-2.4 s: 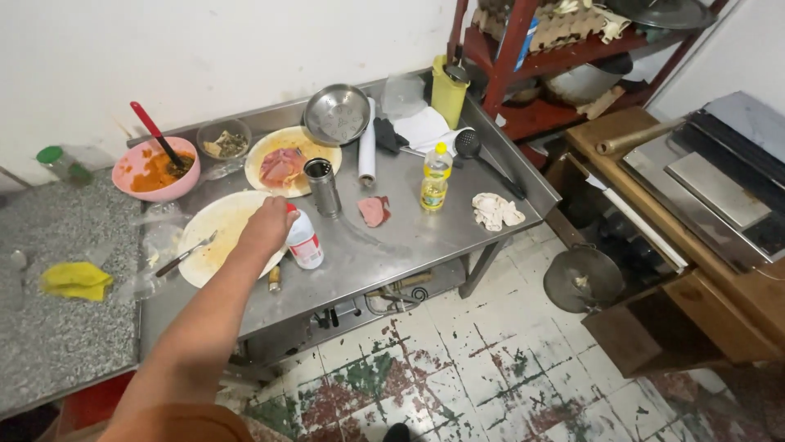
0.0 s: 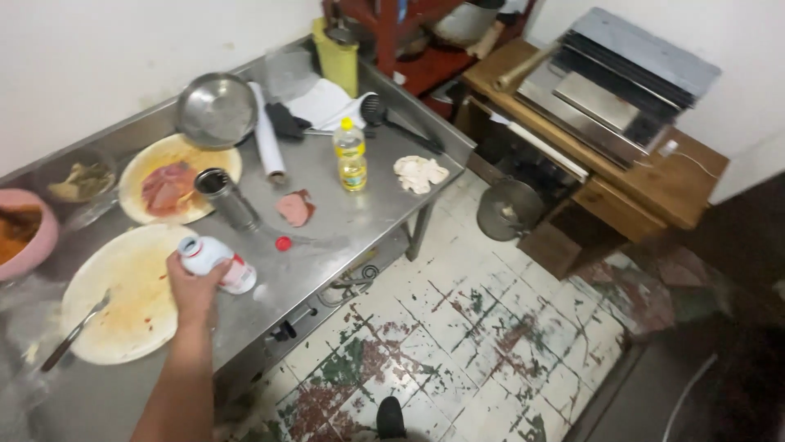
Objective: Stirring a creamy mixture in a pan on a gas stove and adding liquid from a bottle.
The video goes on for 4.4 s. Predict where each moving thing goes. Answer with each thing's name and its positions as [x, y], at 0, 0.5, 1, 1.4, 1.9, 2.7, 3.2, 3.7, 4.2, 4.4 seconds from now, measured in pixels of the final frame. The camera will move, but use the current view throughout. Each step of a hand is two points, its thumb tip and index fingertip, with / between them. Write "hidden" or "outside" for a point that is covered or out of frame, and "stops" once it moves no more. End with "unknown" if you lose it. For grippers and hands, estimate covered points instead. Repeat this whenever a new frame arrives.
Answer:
white plastic bottle with red label: [218, 265] [359, 329] [560, 421] outside outside outside outside outside outside outside

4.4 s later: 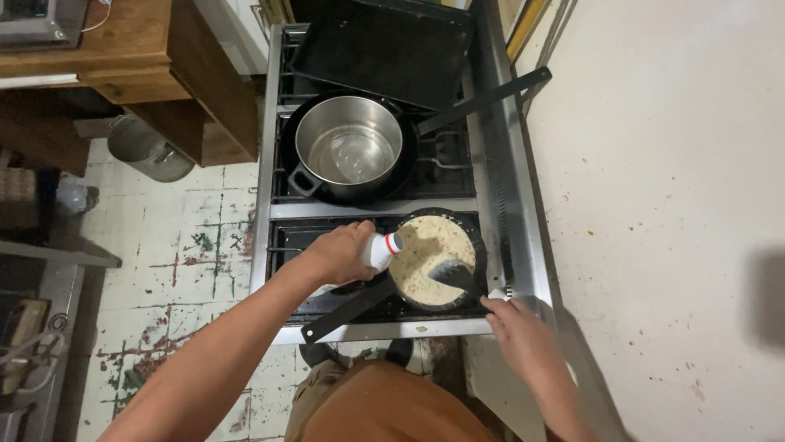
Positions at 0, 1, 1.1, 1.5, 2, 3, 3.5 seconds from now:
black slotted spatula: [461, 280] [470, 277] [471, 279] [471, 280] [470, 277] [467, 263] [452, 278]
left hand: [374, 277]/[371, 238] [379, 272]/[382, 247] [381, 271]/[382, 248] [386, 271]/[388, 248] [390, 274]/[394, 246] [387, 271]/[395, 238] [383, 268]/[384, 230]
right hand: [489, 316]/[482, 300] [496, 317]/[492, 301] [497, 318]/[492, 303] [498, 319]/[493, 302] [498, 317]/[494, 300] [491, 302]/[486, 288] [468, 309]/[463, 294]

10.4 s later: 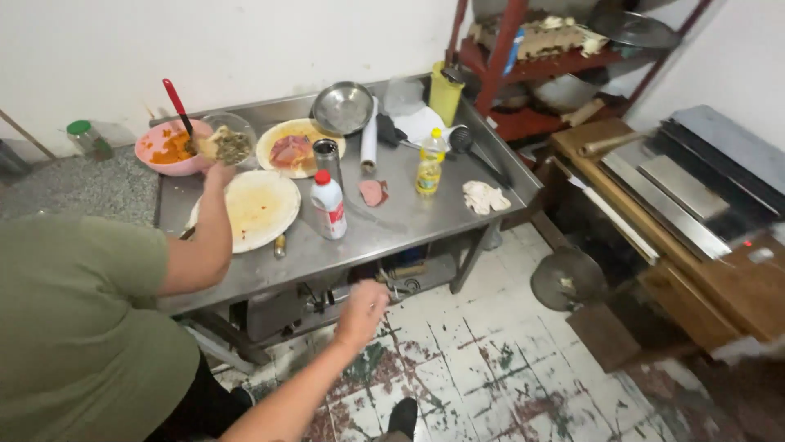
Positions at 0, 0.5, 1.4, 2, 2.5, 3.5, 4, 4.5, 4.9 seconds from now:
left hand: [385, 300]/[385, 291] outside outside outside outside outside outside outside outside

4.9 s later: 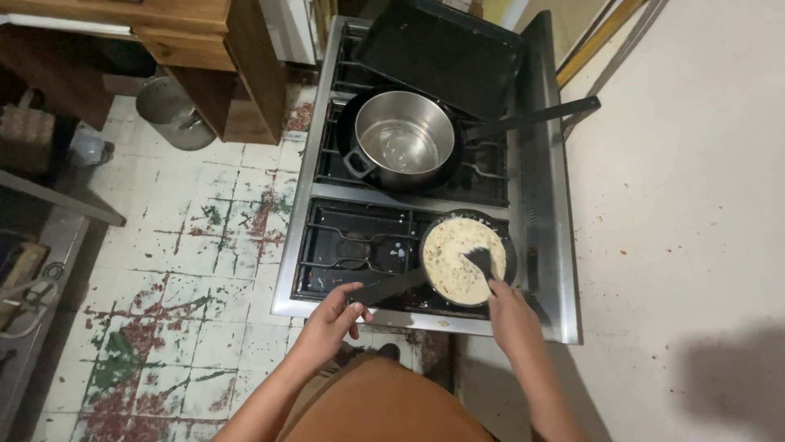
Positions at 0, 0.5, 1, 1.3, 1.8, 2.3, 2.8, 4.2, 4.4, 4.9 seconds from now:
black slotted spatula: [482, 263] [478, 263] [476, 259] [475, 275] [484, 292] [476, 282] [484, 272] [501, 261] [496, 270] [499, 248]
right hand: [492, 297]/[490, 284] [488, 295]/[487, 283] [485, 293]/[483, 279] [490, 309]/[487, 295] [503, 327]/[500, 310] [495, 316]/[491, 302] [500, 309]/[495, 295] [524, 298]/[520, 287] [524, 302]/[518, 292] [519, 276]/[515, 268]

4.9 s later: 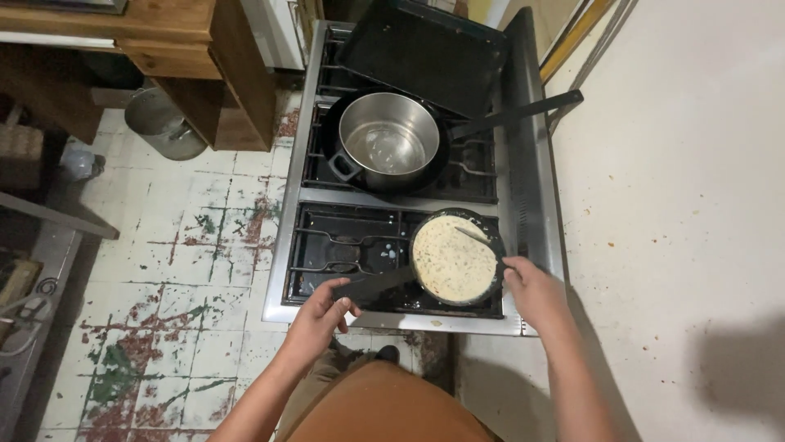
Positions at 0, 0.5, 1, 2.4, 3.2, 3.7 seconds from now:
black slotted spatula: [486, 244] [464, 237] [451, 247] [470, 282] [453, 282] [471, 261]
right hand: [507, 272]/[503, 264] [482, 266]/[479, 256] [473, 275]/[469, 260] [493, 313]/[488, 297] [469, 319]/[468, 303] [489, 298]/[488, 285]

